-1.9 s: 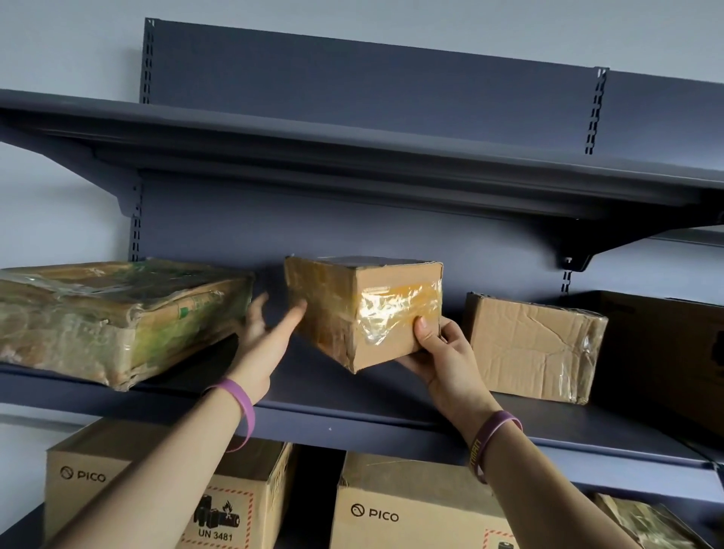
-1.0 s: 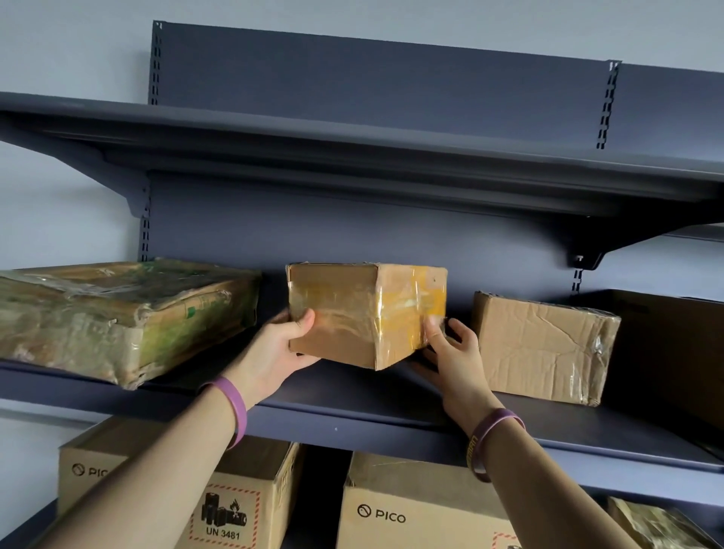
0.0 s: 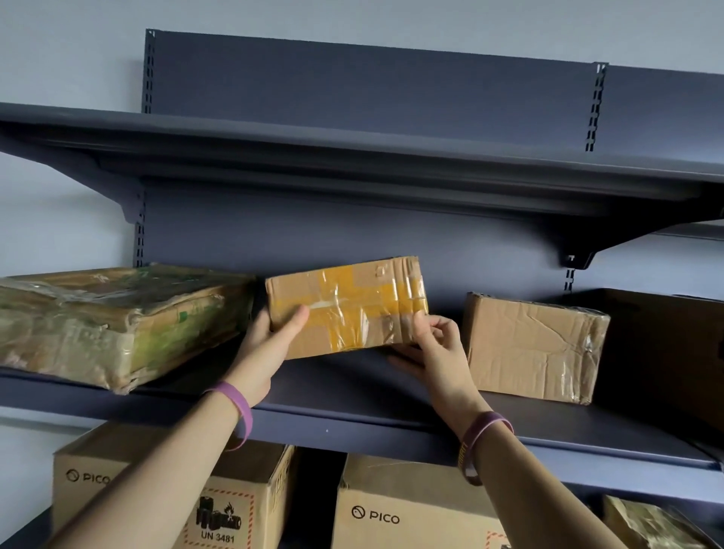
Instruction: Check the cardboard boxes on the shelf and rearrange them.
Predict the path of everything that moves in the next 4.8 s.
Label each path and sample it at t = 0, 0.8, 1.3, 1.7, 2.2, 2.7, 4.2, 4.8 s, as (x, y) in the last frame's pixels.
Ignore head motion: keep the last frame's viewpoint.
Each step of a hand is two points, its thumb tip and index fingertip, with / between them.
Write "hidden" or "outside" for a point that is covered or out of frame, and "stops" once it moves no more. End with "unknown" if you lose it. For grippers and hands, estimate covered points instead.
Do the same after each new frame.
small cardboard box with yellow tape: (346, 307) (335, 311) (359, 309) (348, 303) (358, 311) (360, 302) (369, 292) (364, 309)
left hand: (310, 301)/(296, 297) (289, 305)/(284, 306) (324, 324)/(297, 315) (293, 291)/(286, 296) (304, 324)/(296, 298) (316, 328)/(304, 311) (333, 318)/(313, 291) (284, 288)/(302, 279)
right hand: (413, 315)/(414, 323) (413, 310)/(393, 308) (421, 308)/(414, 317) (403, 323)/(395, 313) (425, 297)/(418, 306) (425, 313)/(419, 312) (418, 318)/(402, 315) (429, 306)/(405, 303)

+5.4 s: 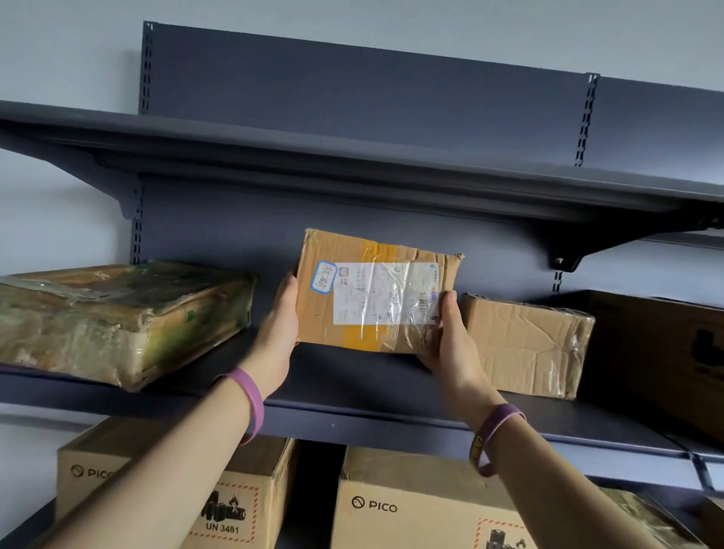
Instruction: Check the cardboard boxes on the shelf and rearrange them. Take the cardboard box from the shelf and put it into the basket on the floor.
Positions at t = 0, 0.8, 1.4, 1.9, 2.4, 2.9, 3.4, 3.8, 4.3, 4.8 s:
small cardboard box with yellow tape: (376, 292) outside hidden hidden hidden hidden hidden hidden hidden hidden
left hand: (290, 274)/(309, 273) (716, 284)/(659, 306) unknown
right hand: (443, 291)/(415, 292) outside unknown

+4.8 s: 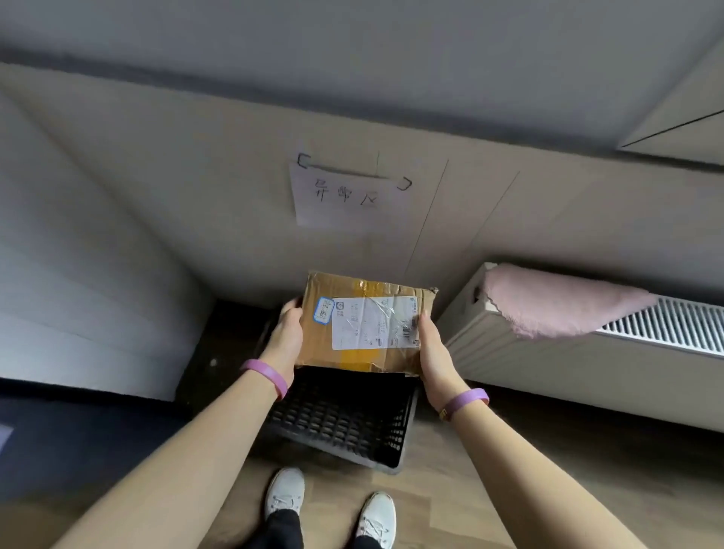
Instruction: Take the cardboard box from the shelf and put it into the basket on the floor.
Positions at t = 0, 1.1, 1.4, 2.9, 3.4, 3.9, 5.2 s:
small cardboard box with yellow tape: (365, 324) (360, 425) (363, 433) (340, 487) hidden hidden hidden
left hand: (298, 307)/(306, 297) (334, 393)/(332, 398) (339, 400)/(332, 408) (199, 156)/(213, 198) unknown
right hand: (417, 306)/(397, 316) (390, 415)/(391, 425) (389, 424)/(389, 433) (293, 187)/(304, 201) unknown

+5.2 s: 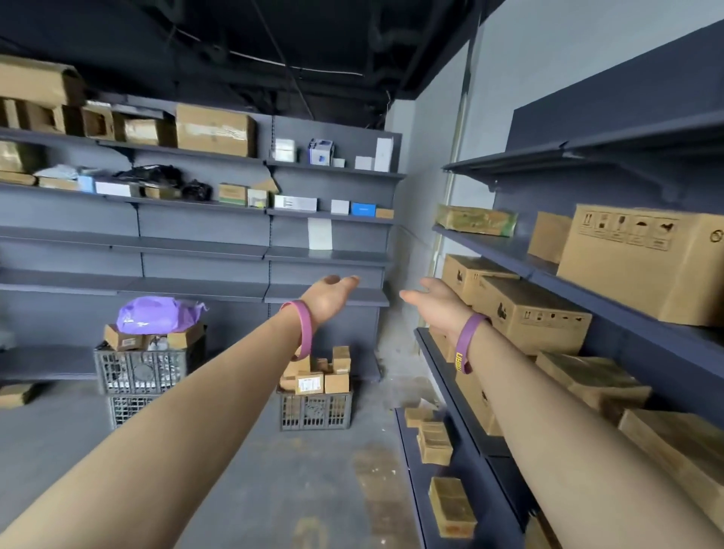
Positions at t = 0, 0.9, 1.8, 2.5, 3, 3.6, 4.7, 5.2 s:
flat cardboard box with green tree print: (475, 221) (475, 221) (475, 221) (467, 223) (465, 220) (469, 214) (487, 207) (471, 202)
left hand: (357, 274)/(342, 275) (388, 231)/(386, 235) (418, 203)/(415, 203) (441, 209)/(438, 200) (442, 218)/(436, 197) (445, 218)/(444, 199) (441, 216)/(445, 212) (440, 200)/(445, 200)
right hand: (401, 289)/(421, 277) (408, 233)/(417, 232) (431, 204)/(436, 198) (458, 208)/(470, 210) (457, 207)/(456, 213) (458, 199)/(466, 204) (468, 204)/(481, 207) (458, 205)/(470, 207)

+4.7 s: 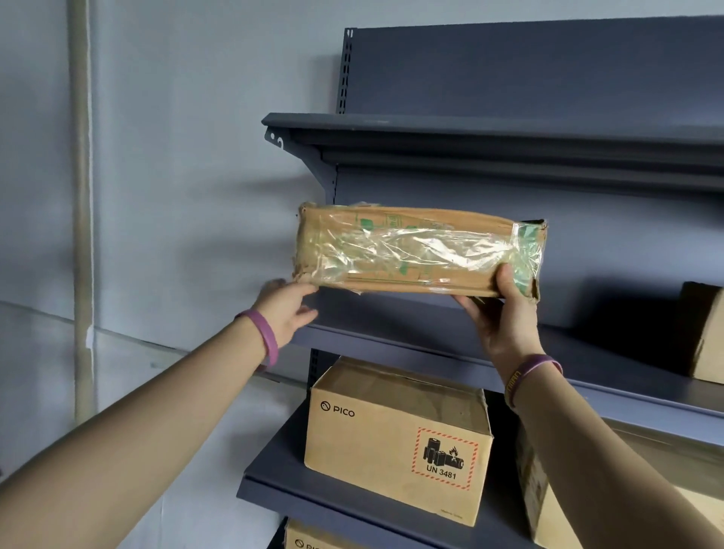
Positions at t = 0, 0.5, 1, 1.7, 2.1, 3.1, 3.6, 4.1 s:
flat cardboard box with green tree print: (419, 250) (383, 238) (407, 266) (514, 272) (512, 271) (520, 276) (538, 257) (457, 281)
left hand: (322, 291)/(304, 272) (369, 247)/(378, 246) (377, 267)/(389, 271) (414, 272)/(424, 281) (482, 287)/(452, 275) (436, 267)/(452, 260) (360, 274)/(419, 266) (445, 289)/(449, 292)
right hand: (495, 263)/(490, 265) (468, 267)/(466, 266) (564, 286)/(512, 294) (677, 299)/(625, 292) (657, 299)/(616, 290) (627, 308)/(556, 320) (704, 289)/(652, 296) (649, 305)/(613, 299)

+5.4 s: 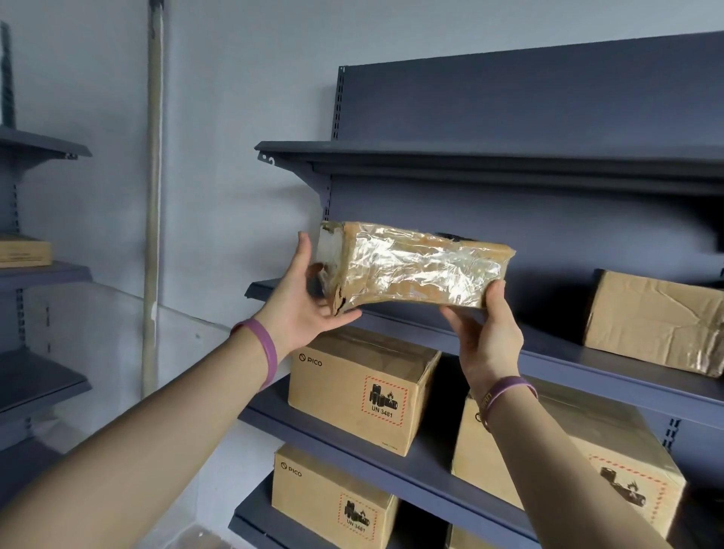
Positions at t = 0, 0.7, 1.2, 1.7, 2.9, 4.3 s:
flat cardboard box with green tree print: (414, 267) (404, 279) (373, 298) (369, 280) (291, 300) (264, 302)
left hand: (307, 235)/(337, 262) (303, 242)/(319, 274) (262, 240)/(276, 268) (251, 256)/(270, 264) (182, 265)/(200, 288) (146, 236)/(195, 261)
right hand: (489, 282)/(476, 281) (505, 288)/(480, 289) (490, 283)/(471, 294) (469, 273)/(461, 276) (394, 351)/(391, 285) (371, 301)/(401, 295)

